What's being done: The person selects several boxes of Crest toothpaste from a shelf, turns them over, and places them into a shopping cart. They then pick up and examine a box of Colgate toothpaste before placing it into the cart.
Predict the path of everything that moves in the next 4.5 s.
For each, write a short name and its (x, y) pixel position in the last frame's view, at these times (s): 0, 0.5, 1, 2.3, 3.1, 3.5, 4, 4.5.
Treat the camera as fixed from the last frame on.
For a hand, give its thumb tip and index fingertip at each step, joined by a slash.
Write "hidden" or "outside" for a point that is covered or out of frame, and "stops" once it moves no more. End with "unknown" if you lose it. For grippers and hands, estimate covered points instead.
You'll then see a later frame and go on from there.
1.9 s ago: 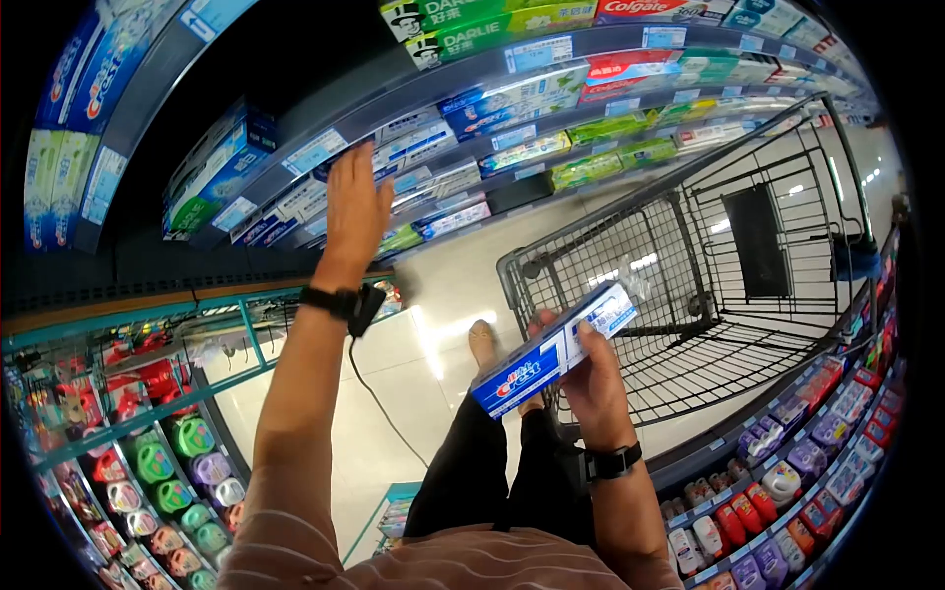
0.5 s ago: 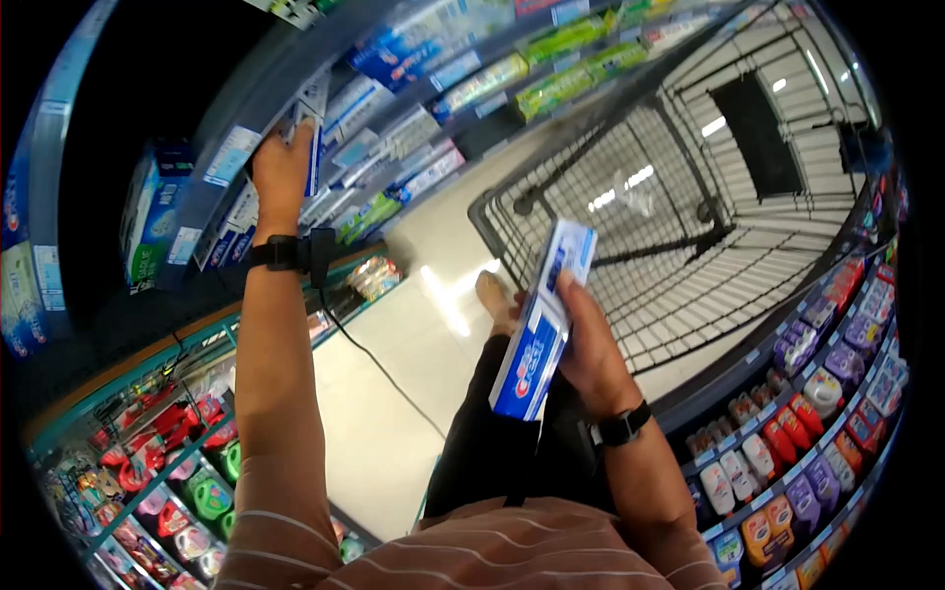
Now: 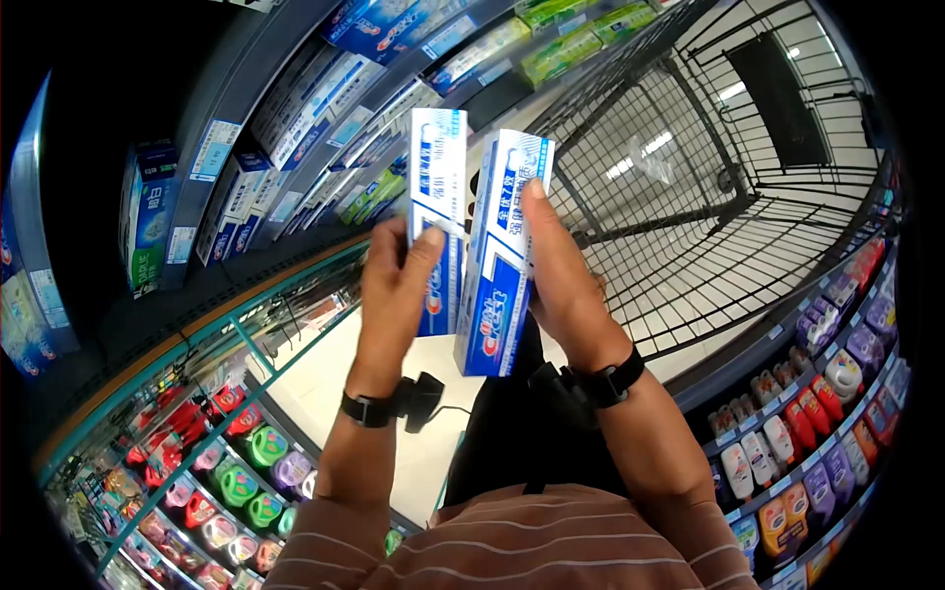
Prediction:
blue and white Crest toothpaste box: (503, 251) (523, 263) (528, 279) (525, 284) (521, 294) (523, 279) (621, 226) (711, 172)
blue and white Crest toothpaste box: (437, 218) (482, 230) (491, 242) (488, 251) (483, 260) (487, 247) (600, 205) (712, 168)
blue and white Crest toothpaste box: hidden hidden hidden (301, 113) (314, 100) (306, 114) (440, 237) (706, 155)
left hand: (433, 231)/(427, 227) (348, 132)/(290, 99) (339, 110)/(298, 69) (315, 74)/(284, 63) (329, 91)/(305, 94) (312, 106)/(308, 111) (446, 289)/(441, 235) (726, 165)/(698, 169)
right hand: (536, 181)/(482, 193) (538, 182)/(483, 191) (552, 195)/(497, 203) (549, 208)/(494, 218) (549, 219)/(491, 224) (559, 206)/(497, 209) (697, 168)/(644, 170) (741, 137)/(745, 144)

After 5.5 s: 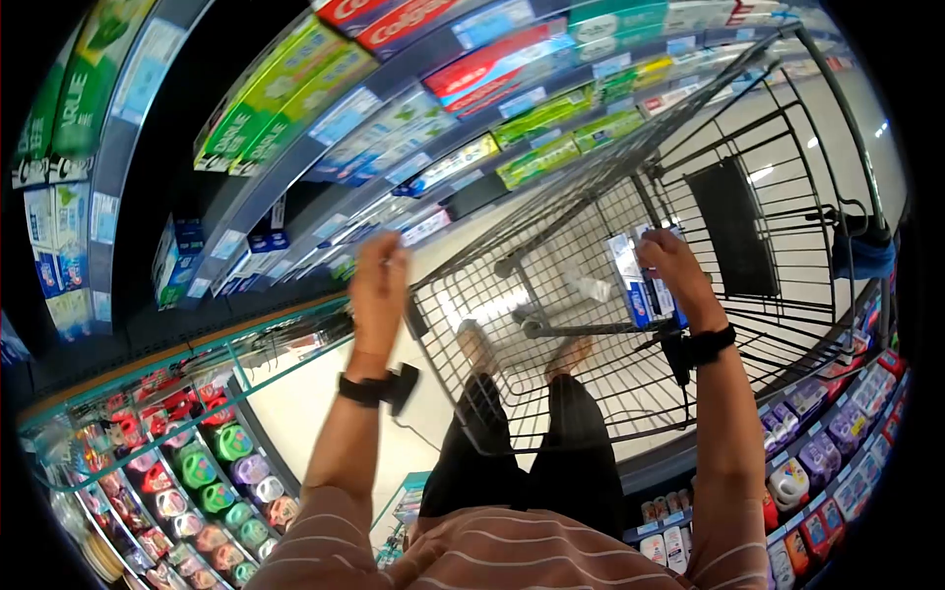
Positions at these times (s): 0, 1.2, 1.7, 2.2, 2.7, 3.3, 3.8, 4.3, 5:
blue and white Crest toothpaste box: hidden (330, 273) (556, 312) (658, 274) (673, 273) (657, 272) stops
left hand: (405, 254)/(398, 235) (314, 298)/(326, 290) (552, 360)/(549, 336) (620, 255)/(598, 232) (641, 275)/(624, 260) (291, 285)/(289, 274) (288, 343)/(297, 339) (310, 379)/(328, 375) (245, 310)/(275, 300)
right hand: (642, 244)/(641, 241) (482, 329)/(479, 318) (564, 322)/(569, 311) (660, 284)/(675, 273) (675, 271)/(689, 261) (532, 310)/(533, 297) (279, 296)/(281, 257) (266, 265)/(276, 248) (265, 259)/(270, 239)

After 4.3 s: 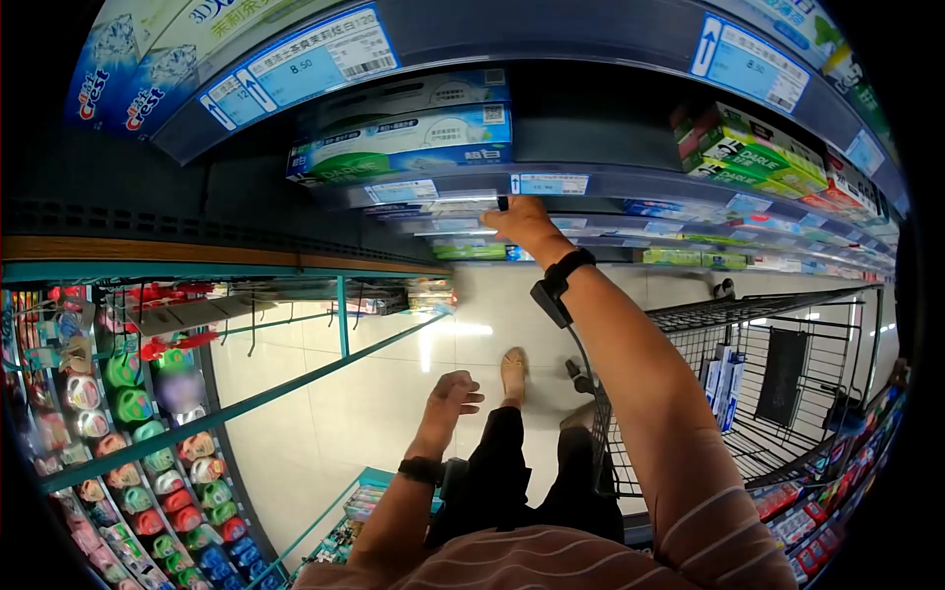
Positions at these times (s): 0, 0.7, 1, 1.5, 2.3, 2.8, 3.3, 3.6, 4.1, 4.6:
bundle of blue and white Crest toothpaste boxes: (458, 205) (457, 206) (469, 210) (493, 238) (521, 341) (510, 337) (503, 345) (499, 347) (502, 349) (506, 351)
left hand: (464, 380)/(470, 377) (428, 258)/(453, 262) (413, 214)/(461, 225) (453, 234)/(499, 221) (506, 346)/(527, 335) (497, 338)/(519, 329) (494, 347)/(512, 337) (488, 350)/(510, 341) (490, 352)/(513, 344) (494, 355)/(516, 345)
right hand: (481, 219)/(490, 204) (488, 212)/(495, 190) (496, 224)/(498, 196) (535, 279)/(543, 252) (560, 395)/(562, 378) (544, 383)/(547, 369) (536, 386)/(540, 373) (533, 386)/(535, 373) (536, 389)/(538, 374) (540, 392)/(543, 376)

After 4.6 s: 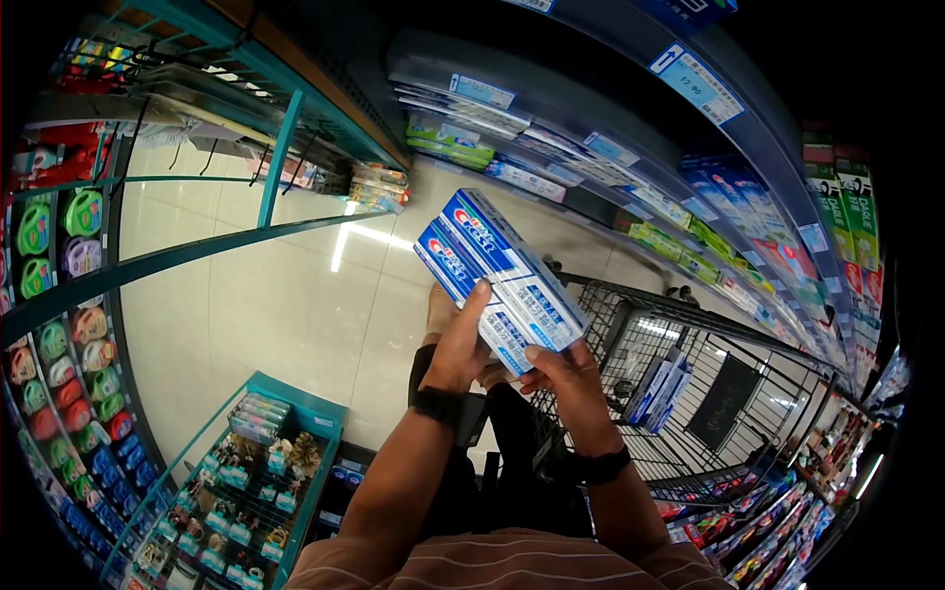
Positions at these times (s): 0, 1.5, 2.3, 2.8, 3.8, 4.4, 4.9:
bundle of blue and white Crest toothpaste boxes: (501, 280) (709, 430) (746, 439) (714, 418) (699, 496) (722, 493) (720, 494)
left hand: (478, 281)/(501, 275) (693, 319)/(666, 319) (764, 373)/(735, 361) (716, 343)/(697, 349) (751, 435)/(744, 411) (782, 446)/(780, 420) (785, 442)/(787, 408)
right hand: (535, 350)/(538, 327) (773, 478)/(722, 473) (785, 473)/(764, 445) (764, 447)/(743, 432) (716, 525)/(693, 501) (718, 517)/(701, 494) (712, 519)/(691, 491)

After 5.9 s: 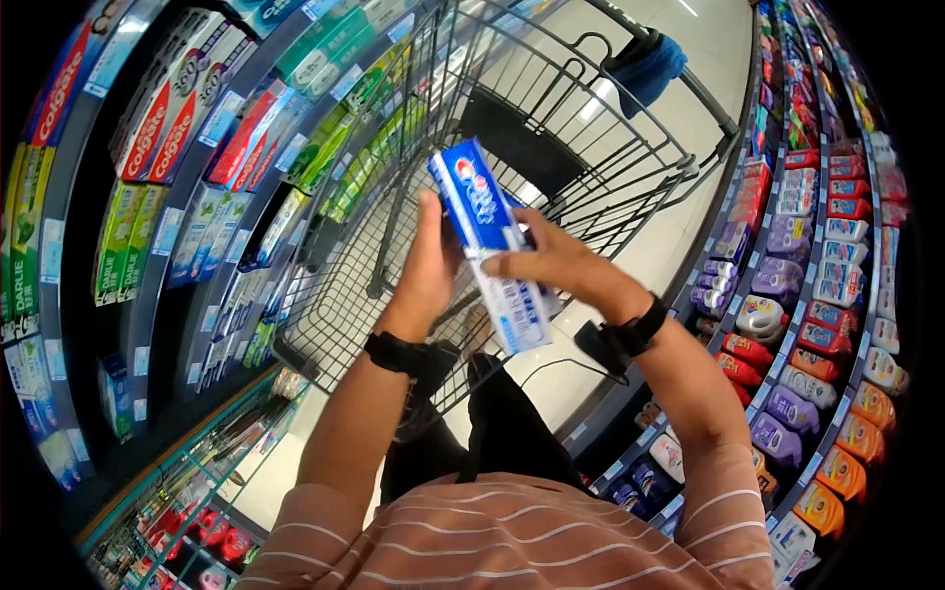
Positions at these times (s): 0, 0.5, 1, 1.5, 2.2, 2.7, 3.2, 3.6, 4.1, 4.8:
bundle of blue and white Crest toothpaste boxes: (492, 243) (541, 172) (497, 172) (495, 178) (491, 175) (490, 173) (493, 183) (485, 192) (504, 187) (504, 187)
left hand: (432, 189)/(482, 191) (531, 201)/(524, 190) (535, 197)/(533, 182) (530, 203)/(523, 182) (539, 208)/(533, 183) (503, 249)/(502, 219) (499, 255)/(498, 224) (498, 258)/(497, 227) (501, 226)/(512, 207) (478, 211)/(491, 192)
right hand: (490, 266)/(507, 222) (545, 185)/(563, 155) (496, 187)/(514, 149) (503, 195)/(513, 155) (499, 193)/(507, 149) (498, 199)/(504, 149) (499, 209)/(503, 161) (504, 203)/(510, 186) (578, 239)/(588, 232) (576, 234)/(584, 231)

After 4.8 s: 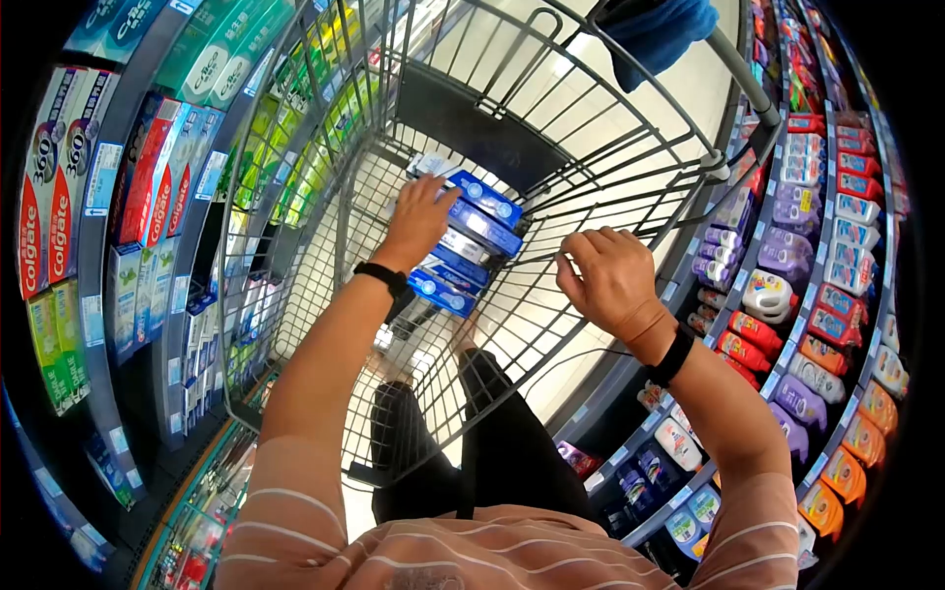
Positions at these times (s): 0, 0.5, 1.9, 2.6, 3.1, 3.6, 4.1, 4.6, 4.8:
blue and white Crest toothpaste box: (430, 288) (430, 288) (430, 288) (430, 288) (423, 290) (487, 224) (483, 205) stops
blue and white Crest toothpaste box: (467, 218) (453, 211) (450, 210) hidden hidden hidden hidden hidden hidden
left hand: (440, 215)/(454, 190) (410, 207)/(405, 174) (441, 270)/(459, 239) (463, 225)/(487, 186) (413, 287)/(426, 272) (463, 214)/(485, 194) (287, 354)/(251, 314) (128, 394)/(142, 370) (132, 351)/(131, 335)
right hand: (567, 260)/(579, 256) (569, 262)/(578, 257) (568, 261)/(579, 262) (569, 264)/(577, 259) (570, 263)/(579, 263) (571, 267)/(580, 266) (570, 274)/(577, 271) (325, 417)/(319, 388) (241, 440)/(236, 416)

